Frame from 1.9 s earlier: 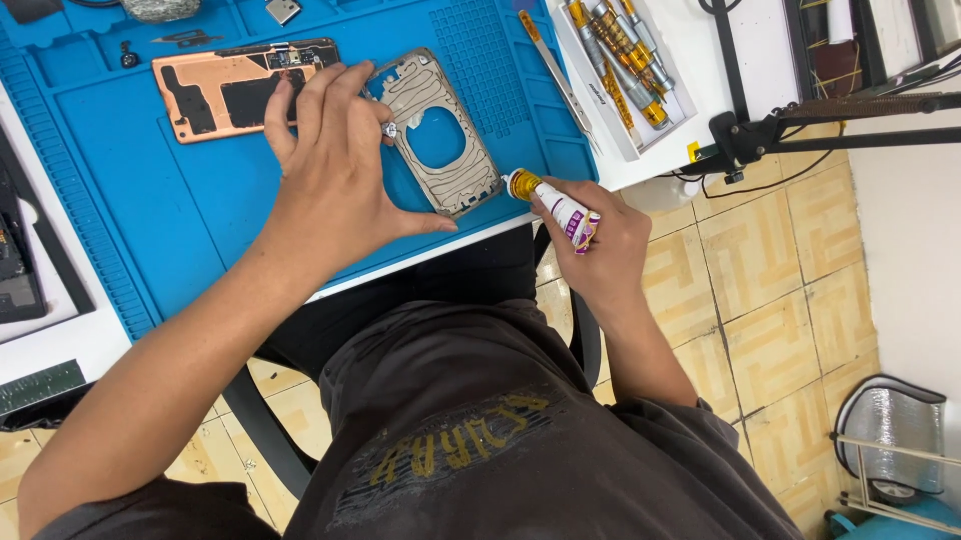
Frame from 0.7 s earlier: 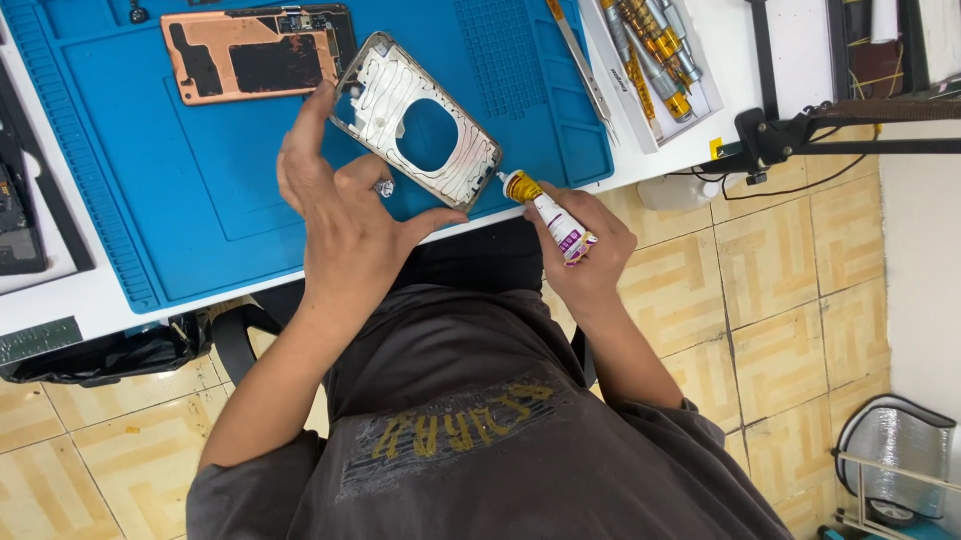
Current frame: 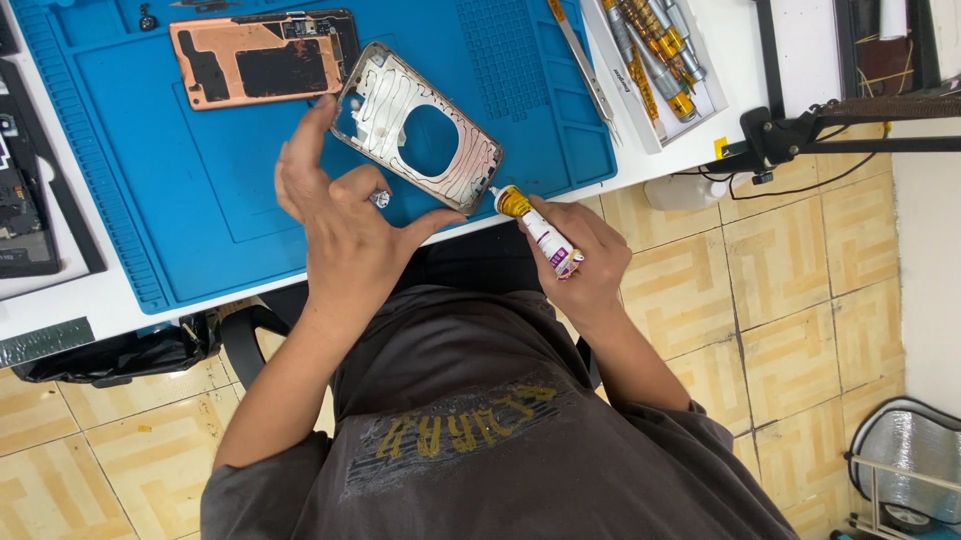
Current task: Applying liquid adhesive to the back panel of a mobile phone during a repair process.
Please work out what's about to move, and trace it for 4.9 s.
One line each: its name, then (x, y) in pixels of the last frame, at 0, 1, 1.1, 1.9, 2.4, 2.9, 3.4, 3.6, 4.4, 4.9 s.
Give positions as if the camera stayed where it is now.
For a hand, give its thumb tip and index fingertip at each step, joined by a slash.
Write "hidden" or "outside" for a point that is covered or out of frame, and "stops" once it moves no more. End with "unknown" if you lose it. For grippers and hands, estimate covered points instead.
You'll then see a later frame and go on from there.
grey phone back panel with oval cutout: (419, 129) (418, 130) (413, 132) (423, 181) (398, 160) (447, 132) stops
white and gold glue tube: (539, 229) (525, 254) (525, 254) (654, 220) (650, 207) (580, 99) (542, 71) (534, 75) (534, 91) (539, 109)
small silver glue cap: (380, 198) (378, 198) (372, 202) (304, 159) (310, 219) (404, 214) (401, 203) stops
left hand: (467, 206)/(386, 188) (464, 207)/(385, 193) (457, 204)/(378, 195) (375, 248)/(318, 182) (392, 249)/(317, 228) (470, 241)/(405, 225) (462, 215)/(404, 199) (462, 215)/(401, 201) stops
right hand: (517, 228)/(534, 205) (504, 251)/(522, 228) (503, 253)/(521, 229) (635, 216)/(638, 201) (621, 204)/(629, 175) (547, 94)/(566, 67) (507, 63)/(530, 44) (506, 65)/(526, 49) (506, 83)/(524, 69) (510, 98)/(529, 88)

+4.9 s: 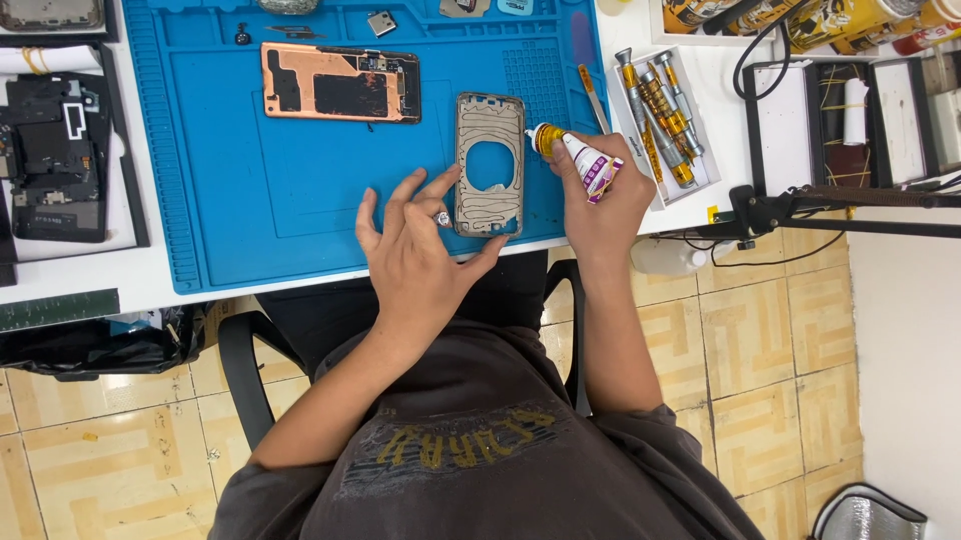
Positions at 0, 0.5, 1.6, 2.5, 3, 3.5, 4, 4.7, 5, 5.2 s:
grey phone back panel with oval cutout: (490, 165) (490, 165) (490, 165) (490, 165) (490, 165) (490, 165) (490, 179) (491, 182) (504, 194) (530, 192)
white and gold glue tube: (578, 156) (577, 177) (579, 217) (579, 250) (578, 263) (637, 269) (663, 276) (659, 273) (651, 268) (665, 270)
small silver glue cap: (443, 218) (442, 219) (444, 219) (446, 220) (445, 219) (402, 120) hidden hidden hidden hidden
left hand: (498, 238)/(450, 218) (499, 237)/(449, 218) (498, 236)/(450, 222) (501, 233)/(453, 223) (502, 235)/(454, 226) (399, 172)/(405, 127) (526, 148)/(551, 128) (448, 164)/(541, 150) (460, 172)/(530, 174) (478, 187)/(546, 159)
right hand: (555, 144)/(571, 138) (559, 165)/(571, 160) (555, 209)/(571, 202) (555, 240)/(567, 233) (555, 254)/(569, 247) (606, 260)/(621, 248) (644, 271)/(652, 261) (639, 268)/(649, 258) (634, 264)/(642, 253) (645, 262)/(653, 250)

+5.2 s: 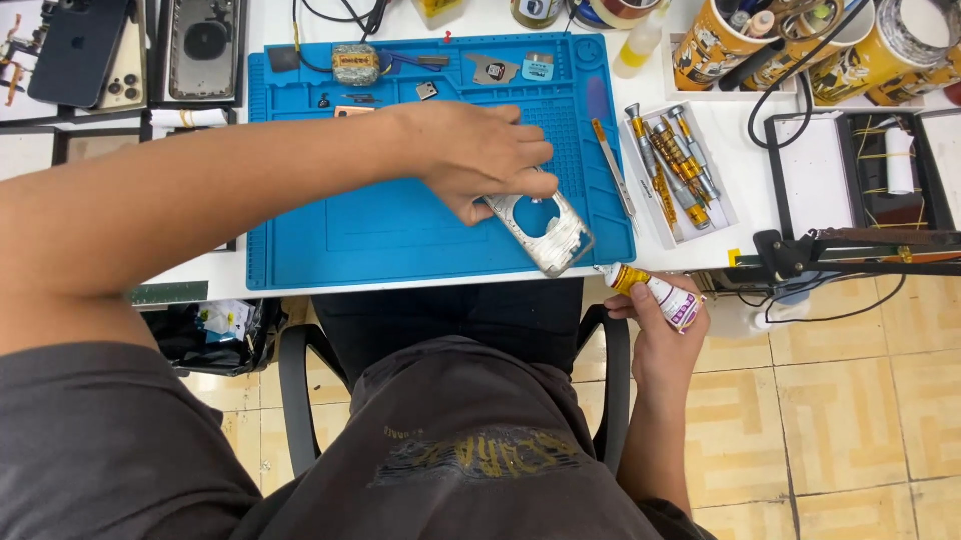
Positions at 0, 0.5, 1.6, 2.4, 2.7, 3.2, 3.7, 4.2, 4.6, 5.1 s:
grey phone back panel with oval cutout: (536, 219) (475, 237) (458, 231) (459, 234) (460, 235) (465, 233) (468, 229) (468, 227) (478, 214) (388, 221)
white and gold glue tube: (658, 293) (615, 240) (552, 204) (560, 220) (564, 226) (575, 235) (582, 246) (584, 251) (680, 242) (656, 252)
small silver glue cap: hidden (385, 234) (366, 249) (373, 259) (379, 265) (389, 272) (395, 276) (397, 269) (412, 220) (293, 283)
left hand: (483, 209)/(541, 186) (455, 283)/(401, 234) (440, 275)/(379, 249) (446, 279)/(386, 262) (448, 279)/(390, 268) (449, 276)/(399, 271) (452, 272)/(406, 267) (448, 272)/(406, 267) (463, 268)/(414, 232) (386, 272)/(308, 283)
right hand: (637, 283)/(648, 274) (591, 233)/(608, 218) (528, 200)/(542, 184) (536, 213)/(551, 201) (542, 218)/(555, 206) (553, 227)/(566, 214) (559, 235)/(572, 226) (563, 244)/(576, 232) (657, 227)/(680, 221) (641, 244)/(653, 233)

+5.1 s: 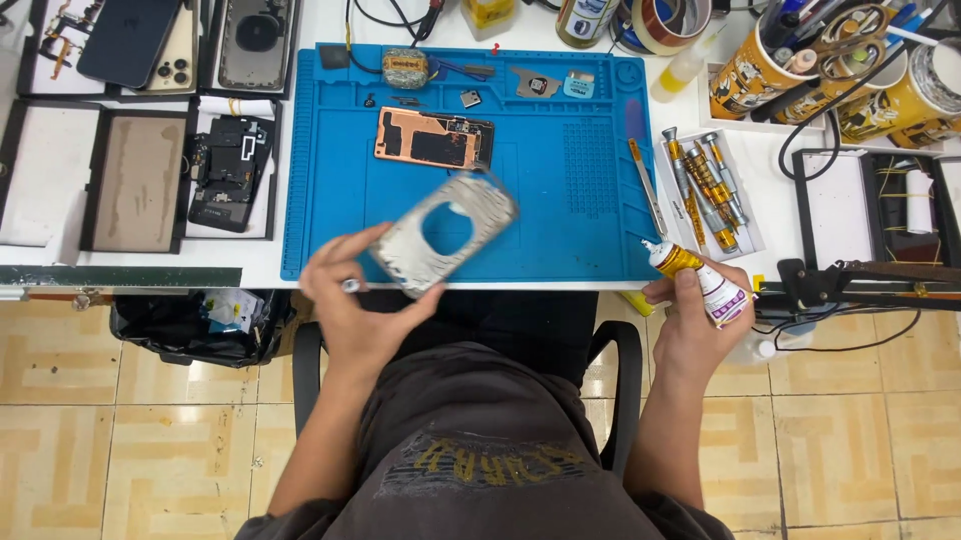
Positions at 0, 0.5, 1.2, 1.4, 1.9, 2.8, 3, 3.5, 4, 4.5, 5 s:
grey phone back panel with oval cutout: (446, 231) (302, 182) (318, 179) stops
white and gold glue tube: (701, 279) (658, 284) (650, 282) (656, 285) (659, 309) (647, 11) (643, 19) (607, 35) (609, 32) (613, 37) (615, 39)
small silver glue cap: (350, 285) (259, 250) (279, 226) (279, 225) (279, 230) (511, 42) (514, 66) (502, 58) (511, 69) stops
left hand: (438, 281)/(367, 286) (332, 226)/(273, 260) (341, 223)/(281, 227) (346, 220)/(284, 229) (349, 219)/(288, 236) (523, 51)/(529, 14) (525, 73)/(529, 43) (519, 68)/(524, 39) (518, 81)/(529, 49) stops
right hand: (687, 271)/(699, 261) (638, 279)/(651, 268) (631, 278)/(642, 268) (643, 282)/(651, 271) (652, 307)/(655, 291) outside outside (609, 16)/(574, 10) (606, 22)/(581, 9) (604, 29)/(589, 15) (604, 29)/(588, 17)

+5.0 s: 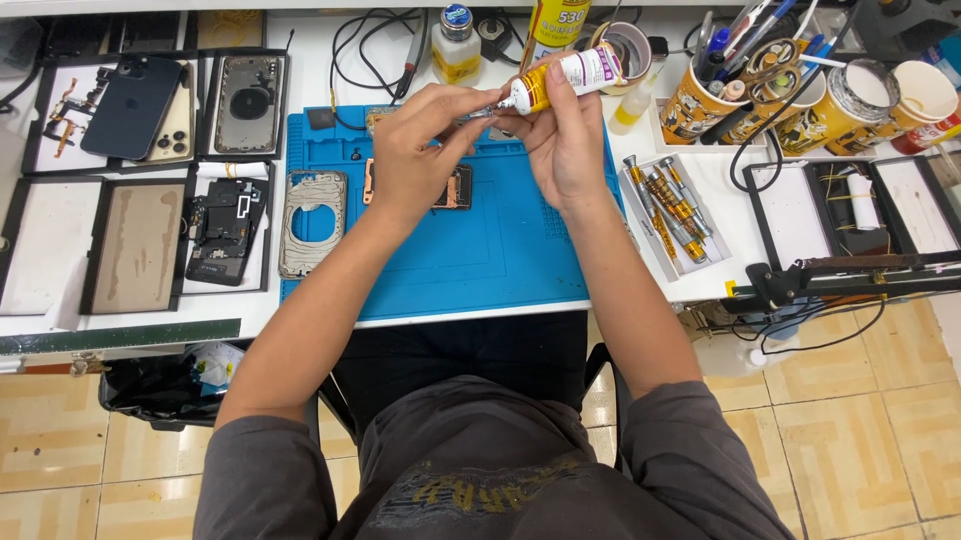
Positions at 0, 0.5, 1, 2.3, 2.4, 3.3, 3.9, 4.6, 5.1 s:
white and gold glue tube: (565, 78) (565, 77) (564, 79) (559, 78) (563, 77) (586, 67) (583, 65) (625, 67) hidden
gold iPhone housing: (248, 105) (248, 105) (248, 105) (248, 105) (248, 105) (255, 88) (218, 105) (532, 260) (549, 239)
left hand: (489, 119)/(496, 94) (490, 119)/(496, 93) (491, 121)/(496, 92) (485, 115)/(487, 89) (483, 114)/(485, 87) (275, 111)/(203, 79) (182, 112)/(164, 99) (539, 309)/(535, 316) (585, 287)/(554, 263)
right hand: (554, 71)/(540, 63) (553, 72)/(538, 66) (547, 75)/(542, 66) (541, 75)/(539, 62) (544, 73)/(542, 61) (574, 62)/(575, 51) (567, 66)/(570, 56) (620, 58)/(615, 53) unknown

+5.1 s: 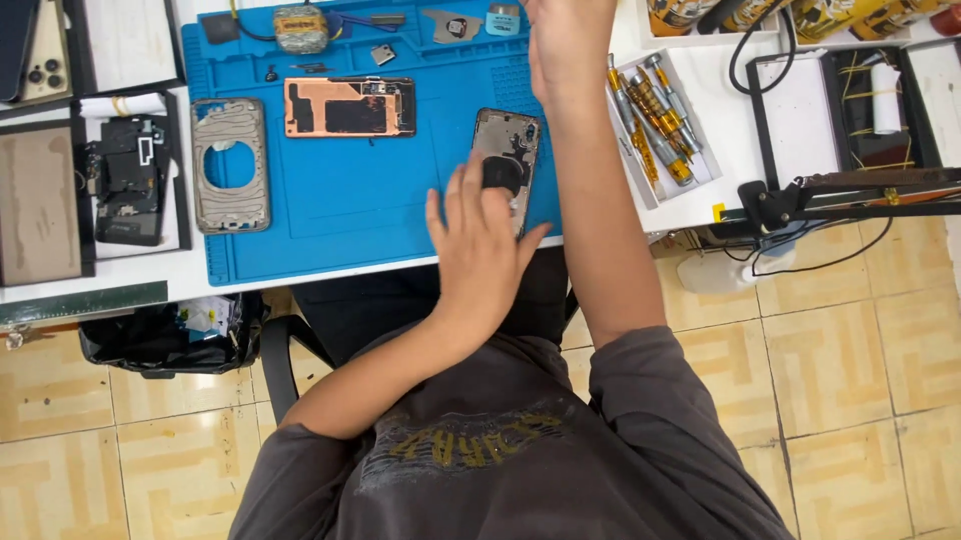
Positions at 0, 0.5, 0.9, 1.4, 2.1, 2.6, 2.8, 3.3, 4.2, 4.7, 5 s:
white and gold glue tube: hidden hidden hidden hidden (545, 79) (501, 91) (497, 91) (505, 90) (527, 96) (538, 98) (535, 103)
small silver glue cap: hidden (468, 217) (444, 227) (404, 213) (441, 203) (429, 213) (429, 211) (427, 213) (479, 237) (557, 158) (559, 162)
gold iPhone housing: (502, 171) (499, 178) (497, 171) (471, 156) (469, 160) (462, 163) stops
left hand: (546, 226)/(507, 201) (520, 255)/(471, 228) (510, 246)/(455, 236) (454, 218)/(424, 223) (493, 231)/(435, 198) (484, 231)/(428, 223) (482, 231)/(429, 207) (484, 234)/(428, 214) (533, 267)/(482, 237) (622, 210)/(553, 148) (611, 190)/(528, 113)

